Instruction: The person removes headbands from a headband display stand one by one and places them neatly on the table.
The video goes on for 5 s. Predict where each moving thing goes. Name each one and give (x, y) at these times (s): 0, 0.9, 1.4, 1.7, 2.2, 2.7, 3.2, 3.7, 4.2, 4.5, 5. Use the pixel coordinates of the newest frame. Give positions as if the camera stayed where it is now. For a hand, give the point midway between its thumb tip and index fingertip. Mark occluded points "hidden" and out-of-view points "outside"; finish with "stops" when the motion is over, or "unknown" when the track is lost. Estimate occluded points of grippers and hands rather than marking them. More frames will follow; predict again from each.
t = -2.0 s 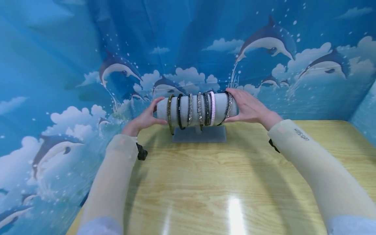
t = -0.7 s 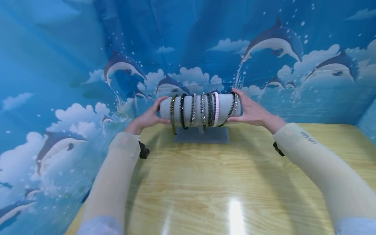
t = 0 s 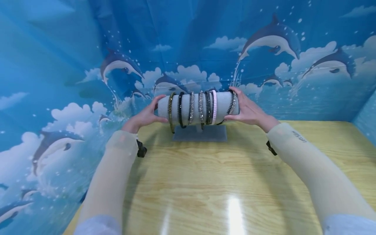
black rhinestone headband: (232, 106) (240, 107) (246, 110) (253, 113) (263, 121) (262, 125) (259, 131) (258, 135) (258, 139) (259, 139) (263, 139)
right hand: (227, 102) (235, 105) (244, 109) (252, 111) (261, 117) (255, 119) (252, 121) (250, 126) (250, 130) (251, 130) (256, 127)

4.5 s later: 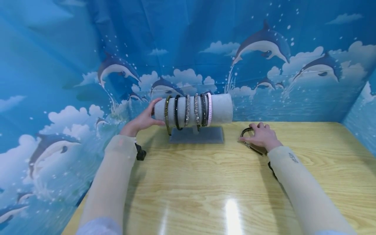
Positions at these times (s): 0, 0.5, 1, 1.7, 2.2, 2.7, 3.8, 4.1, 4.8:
right hand: (245, 131) (251, 128) (265, 132) (263, 133) (262, 132) (252, 112) (209, 100) (206, 104) (206, 104)

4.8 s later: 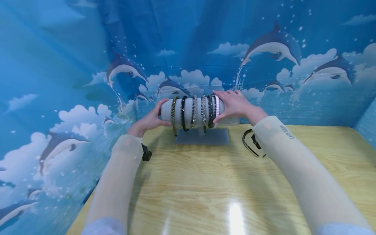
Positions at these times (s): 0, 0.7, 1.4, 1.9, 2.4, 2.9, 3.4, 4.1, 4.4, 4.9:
pink headband: (217, 110) (219, 110) (232, 110) (231, 110) (231, 110) (239, 110) (233, 109) (231, 110) (231, 111) (236, 110)
right hand: (213, 106) (214, 105) (226, 105) (226, 107) (226, 107) (233, 106) (231, 109) (227, 108) (226, 108) (230, 107)

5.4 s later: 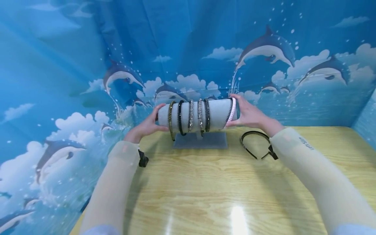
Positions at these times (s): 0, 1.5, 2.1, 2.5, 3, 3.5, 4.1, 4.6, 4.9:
pink headband: (233, 112) (233, 113) (234, 114) (234, 113) (233, 113) (232, 113) (236, 113) (239, 113) (242, 115)
right hand: (228, 110) (227, 111) (230, 110) (229, 110) (230, 110) (228, 110) (231, 111) (232, 112) (236, 114)

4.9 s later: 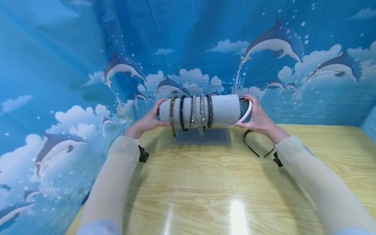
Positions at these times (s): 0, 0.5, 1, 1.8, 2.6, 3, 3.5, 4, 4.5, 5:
pink headband: (246, 112) (254, 116) (288, 124) (303, 137) (299, 142) (299, 146) (301, 148) (302, 148) (301, 148) (300, 144)
right hand: (240, 111) (255, 114) (287, 118) (295, 127) (288, 134) (286, 138) (286, 139) (305, 133) (313, 140) (312, 140)

